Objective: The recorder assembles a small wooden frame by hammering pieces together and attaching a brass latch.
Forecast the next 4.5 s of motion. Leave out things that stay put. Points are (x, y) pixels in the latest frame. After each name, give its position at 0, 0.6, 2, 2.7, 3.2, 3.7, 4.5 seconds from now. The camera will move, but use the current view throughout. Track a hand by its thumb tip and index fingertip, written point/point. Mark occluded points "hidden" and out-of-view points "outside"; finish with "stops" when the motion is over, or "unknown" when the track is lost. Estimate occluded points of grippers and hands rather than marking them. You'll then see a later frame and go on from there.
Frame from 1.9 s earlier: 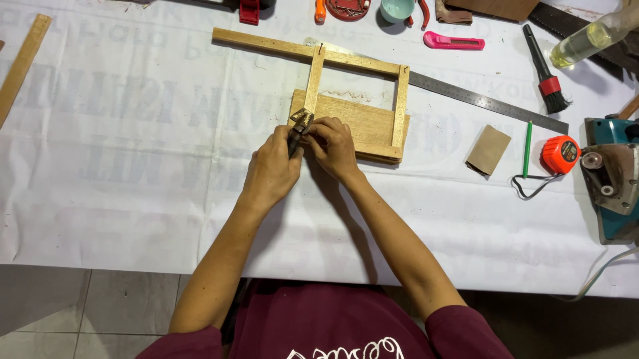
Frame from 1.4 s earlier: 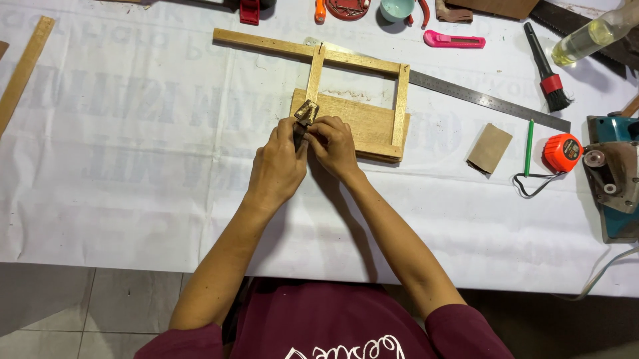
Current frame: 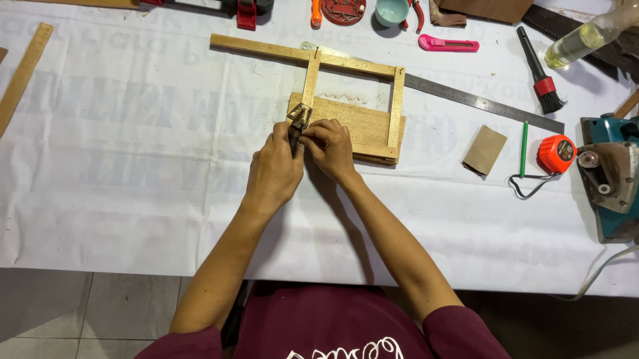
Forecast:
claw hammer with dark handle: (298, 122) (299, 127) (298, 128) (282, 118) (285, 115) (291, 116) (287, 122)
right hand: (303, 140)/(305, 135) (307, 141)/(306, 137) (304, 143)/(304, 137) (301, 147)/(300, 132) (303, 146)/(302, 132) (308, 147)/(306, 132) (305, 153)/(301, 139)

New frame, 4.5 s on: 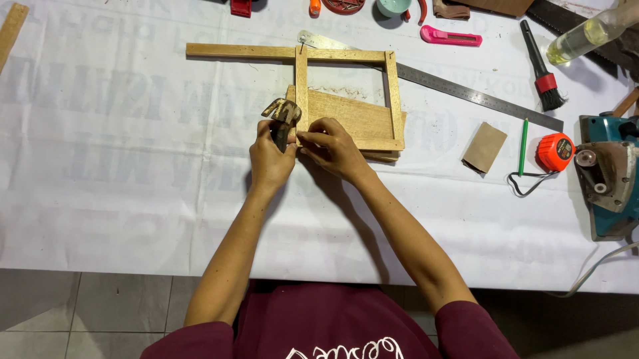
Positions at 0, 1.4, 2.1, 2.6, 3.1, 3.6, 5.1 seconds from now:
claw hammer with dark handle: (285, 119) (284, 118) (281, 114) (281, 114) (283, 120) (290, 136) (304, 129)
left hand: (294, 143)/(282, 125) (291, 143)/(279, 123) (292, 143)/(279, 123) (292, 142)/(278, 119) (291, 141)/(278, 126) (295, 158)/(282, 139) (298, 155)/(292, 138)

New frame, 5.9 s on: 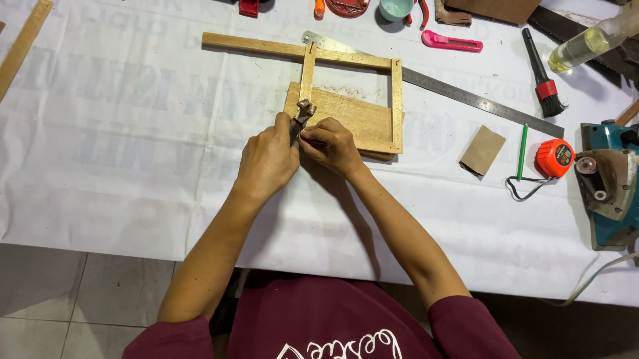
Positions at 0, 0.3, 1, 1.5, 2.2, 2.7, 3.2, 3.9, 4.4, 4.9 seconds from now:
claw hammer with dark handle: (302, 117) (303, 118) (305, 114) (304, 124) (300, 120) (291, 120) (284, 110) (284, 102) (293, 109) (302, 112)
left hand: (292, 145)/(285, 129) (287, 142)/(284, 129) (296, 136)/(290, 118) (285, 146)/(286, 130) (293, 141)/(285, 124) (286, 146)/(277, 129) (287, 136)/(276, 122) (295, 126)/(283, 111) (305, 121)/(288, 115) (298, 128)/(291, 111)

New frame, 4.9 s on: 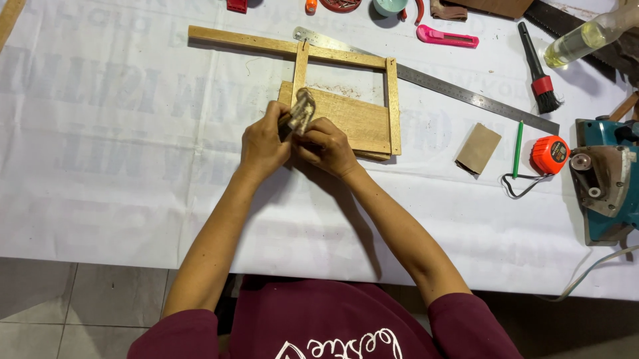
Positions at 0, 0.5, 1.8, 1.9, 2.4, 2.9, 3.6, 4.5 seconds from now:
claw hammer with dark handle: (298, 114) (296, 110) (296, 114) (294, 114) (293, 112) (285, 113) (286, 133) (285, 131)
left hand: (294, 130)/(286, 113) (292, 129)/(287, 110) (297, 125)/(284, 113) (296, 124)/(284, 112) (299, 129)/(287, 115) (299, 130)/(282, 119) (289, 150)/(274, 133) (290, 148)/(275, 133)

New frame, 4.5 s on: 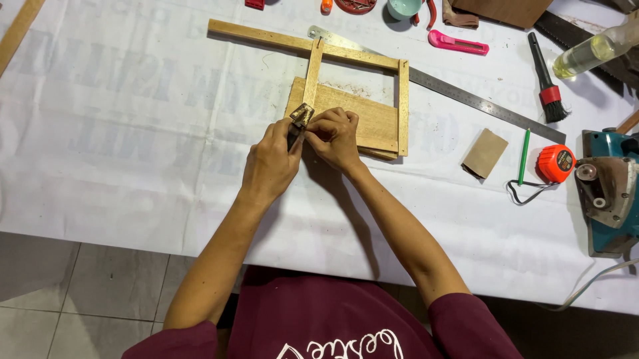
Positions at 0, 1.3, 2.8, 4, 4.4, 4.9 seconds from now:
claw hammer with dark handle: (299, 121) (294, 124) (304, 124) (304, 122) (301, 124) (268, 114)
left hand: (302, 138)/(289, 122) (300, 139)/(291, 126) (302, 141)/(293, 124) (303, 139)/(292, 121) (301, 144)/(291, 126) (284, 132)/(270, 122)

